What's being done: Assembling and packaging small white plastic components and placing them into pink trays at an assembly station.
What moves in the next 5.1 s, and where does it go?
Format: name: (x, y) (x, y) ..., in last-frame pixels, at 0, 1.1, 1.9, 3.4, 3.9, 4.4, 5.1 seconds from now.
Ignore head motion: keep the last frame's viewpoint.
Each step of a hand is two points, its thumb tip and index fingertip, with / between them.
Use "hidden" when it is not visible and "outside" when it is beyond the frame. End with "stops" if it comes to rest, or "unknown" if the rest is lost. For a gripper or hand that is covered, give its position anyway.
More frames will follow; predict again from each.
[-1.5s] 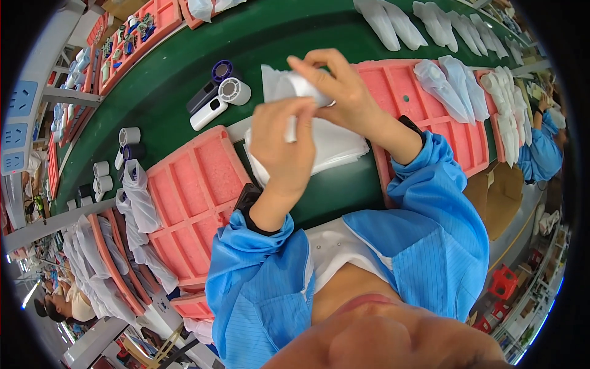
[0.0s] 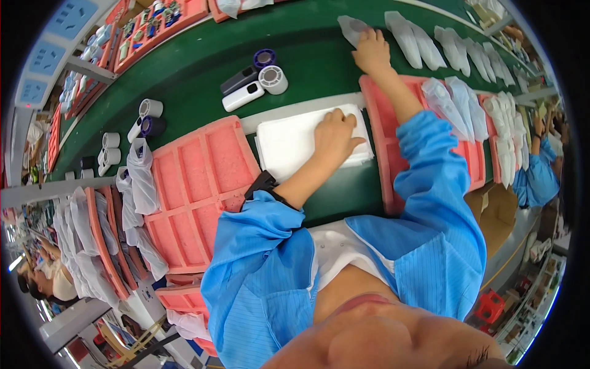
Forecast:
white handheld fan: (358, 34) (427, 49) stops
white handheld fan: (257, 89) (324, 84) (338, 91) (399, 49) stops
dark grey and purple handheld fan: (250, 72) (250, 72) (250, 72) (250, 72) (416, 65) (329, 96) (333, 88)
translucent white sleeve bag: (355, 31) (427, 49) stops
translucent white sleeve bag: hidden (303, 71) (336, 93) (399, 49) stops
translucent white sleeve bag: hidden hidden hidden hidden (344, 120) (303, 91) (318, 80)
left hand: (357, 132)/(352, 126) (316, 94)/(311, 93) (341, 109)/(342, 73) (359, 133)/(351, 129) (352, 111)/(352, 112) (297, 81)/(298, 82) (337, 108)/(326, 74)
right hand: (354, 51)/(364, 33) (322, 103)/(313, 56) (336, 122)/(327, 63) (318, 55)/(321, 20) (418, 73)/(415, 40) (333, 115)/(318, 74) (343, 110)/(338, 68)

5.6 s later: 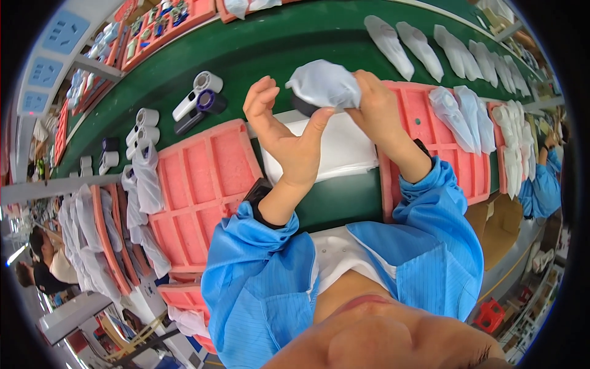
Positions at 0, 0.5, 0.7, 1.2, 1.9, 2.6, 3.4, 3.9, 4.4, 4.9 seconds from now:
dark grey and purple handheld fan: (321, 90) (365, 58) (350, 69) (323, 107) (155, 240) (165, 242) stops
dark grey and purple handheld fan: (201, 111) (201, 111) (201, 111) (201, 111) (201, 111) (201, 111) (411, 78) (339, 99) (363, 76) (336, 75)
translucent white sleeve bag: (324, 84) (379, 51) (363, 64) (320, 98) (155, 241) (165, 242) stops
translucent white sleeve bag: hidden hidden hidden hidden hidden hidden (346, 122) (313, 81) (348, 68) (335, 69)
left hand: (339, 112)/(300, 86) (354, 101)/(329, 88) (354, 99)/(323, 87) (282, 79)/(277, 71) (167, 221)/(141, 228) (363, 141)/(356, 133) (349, 114)/(345, 117) (319, 100)/(314, 93) (347, 112)/(345, 79) (338, 113)/(317, 79)
right hand: (346, 104)/(348, 79) (364, 91)/(369, 70) (351, 98)/(362, 71) (348, 130)/(341, 110) (339, 137)/(319, 121) (327, 75)/(324, 59) (430, 91)/(429, 57) (335, 115)/(322, 74) (343, 93)/(367, 50) (346, 94)/(352, 74)

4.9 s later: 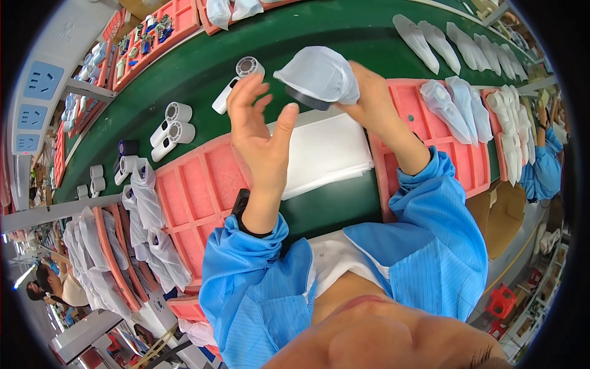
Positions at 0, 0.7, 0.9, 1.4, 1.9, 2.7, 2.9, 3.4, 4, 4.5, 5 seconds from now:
dark grey and purple handheld fan: (318, 81) (322, 77) (291, 114) (153, 174) (167, 198) stops
white handheld fan: (236, 83) (236, 83) (236, 83) (236, 83) (236, 83) (352, 41) (382, 82) (293, 103) (304, 109) (301, 100) (307, 79)
translucent white sleeve bag: (318, 74) (322, 75) (293, 112) (154, 172) (167, 198) stops
translucent white sleeve bag: hidden hidden hidden hidden hidden (337, 134) (324, 120) (273, 98) (325, 96) (320, 89) (313, 77)
left hand: (322, 123)/(297, 90) (307, 104)/(291, 94) (235, 86)/(232, 80) (176, 161)/(149, 161) (320, 136)/(309, 120) (336, 126)/(333, 126) (319, 117)/(316, 115) (315, 124)/(312, 116) (340, 135)/(331, 87) (324, 137)/(299, 98) (299, 109)/(283, 111)
right hand: (333, 98)/(336, 78) (334, 98)/(342, 77) (326, 147)/(313, 128) (342, 125)/(322, 101) (345, 78)/(334, 62) (382, 45)/(378, 16) (410, 83)/(405, 48) (319, 117)/(300, 76) (331, 107)/(337, 65) (344, 119)/(328, 88) (329, 105)/(333, 75)

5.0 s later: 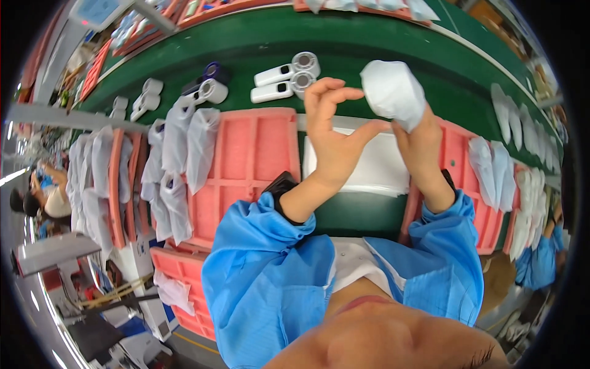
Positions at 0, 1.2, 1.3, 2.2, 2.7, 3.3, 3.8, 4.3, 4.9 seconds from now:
white handheld fan: (395, 92) (463, 81) stops
white handheld fan: (284, 89) (296, 90) (312, 86) (453, 132) (386, 115) (368, 110) (367, 101) (382, 95) (379, 100)
translucent white sleeve bag: (395, 92) (463, 81) stops
translucent white sleeve bag: hidden hidden hidden (378, 152) (365, 87) (359, 110) (361, 101) (379, 94) (380, 99)
left hand: (378, 115)/(364, 110) (395, 160)/(393, 153) (391, 158)/(390, 152) (387, 147)/(384, 144) (363, 106)/(361, 96) (382, 131)/(381, 89) (384, 126)/(371, 113) (333, 84)/(336, 86) (361, 98)/(348, 98)
right hand: (394, 122)/(408, 98) (311, 99)/(313, 76) (319, 95)/(320, 67) (458, 142)/(460, 114) (381, 128)/(386, 91) (387, 150)/(390, 97) (384, 123)/(392, 103) (391, 133)/(391, 111) (385, 138)/(385, 115)

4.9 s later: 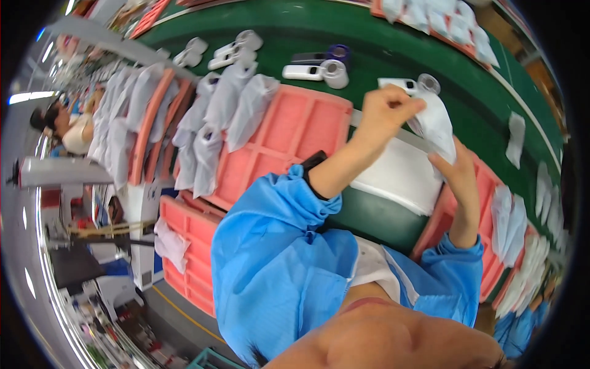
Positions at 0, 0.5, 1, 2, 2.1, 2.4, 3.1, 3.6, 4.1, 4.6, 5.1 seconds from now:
white handheld fan: (433, 123) (428, 134) (513, 140) stops
white handheld fan: (410, 86) (410, 86) (420, 92) (473, 147) (476, 148) (489, 140) (512, 156) (520, 148) (491, 115) (507, 132) (507, 132)
white handheld fan: (318, 73) (318, 73) (318, 73) (318, 73) (318, 73) (318, 73) (318, 73) (318, 73) (318, 73) (367, 88) (496, 142)
translucent white sleeve bag: (433, 123) (428, 134) (513, 140) stops
translucent white sleeve bag: hidden hidden hidden (486, 126) (485, 125) (485, 132) (471, 146) (532, 156) (492, 113) (507, 132) (507, 132)
left hand: (424, 113)/(412, 109) (421, 107)/(409, 97) (428, 198)/(429, 186) (427, 122)/(425, 120) (429, 128)/(426, 124) (432, 143)/(432, 139) (428, 166)/(443, 128) (414, 117)/(408, 107) (425, 186)/(424, 175) (425, 189)/(425, 181) (430, 167)/(429, 164)
right hand: (430, 158)/(435, 138) (448, 154)/(446, 138) (433, 109)/(442, 80) (424, 152)/(444, 118) (424, 151)/(445, 117) (433, 141)/(456, 114) (431, 166)/(439, 130) (429, 146)/(440, 131) (466, 121)/(476, 109) (381, 104)/(388, 77) (491, 159)/(502, 124)

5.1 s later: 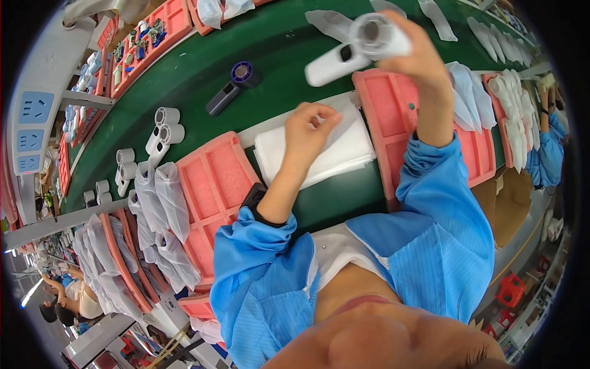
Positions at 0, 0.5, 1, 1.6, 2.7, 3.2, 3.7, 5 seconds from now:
white handheld fan: (358, 52) (326, 91) (326, 65) (290, 72) (344, 20) (340, 27) stops
dark grey and purple handheld fan: (232, 87) (232, 87) (232, 87) (232, 87) (232, 87) (265, 69) (295, 91) (278, 110)
translucent white sleeve bag: (337, 127) (286, 77) (313, 67) (291, 72) (344, 20) (340, 27) stops
translucent white sleeve bag: hidden hidden hidden hidden hidden (343, 132) (291, 94) (303, 90)
left hand: (336, 120)/(333, 118) (267, 100)/(267, 100) (325, 112)/(311, 87) (293, 105)/(265, 93) (352, 132)/(345, 121) (344, 124)/(341, 122) (289, 97)/(291, 96) (314, 115)/(294, 109)
right hand: (376, 65)/(362, 22) (316, 115)/(295, 76) (312, 95)/(309, 45) (319, 92)/(316, 62) (351, 40)/(356, 29) (298, 60)/(293, 34) (333, 105)/(314, 67) (324, 99)/(319, 78)

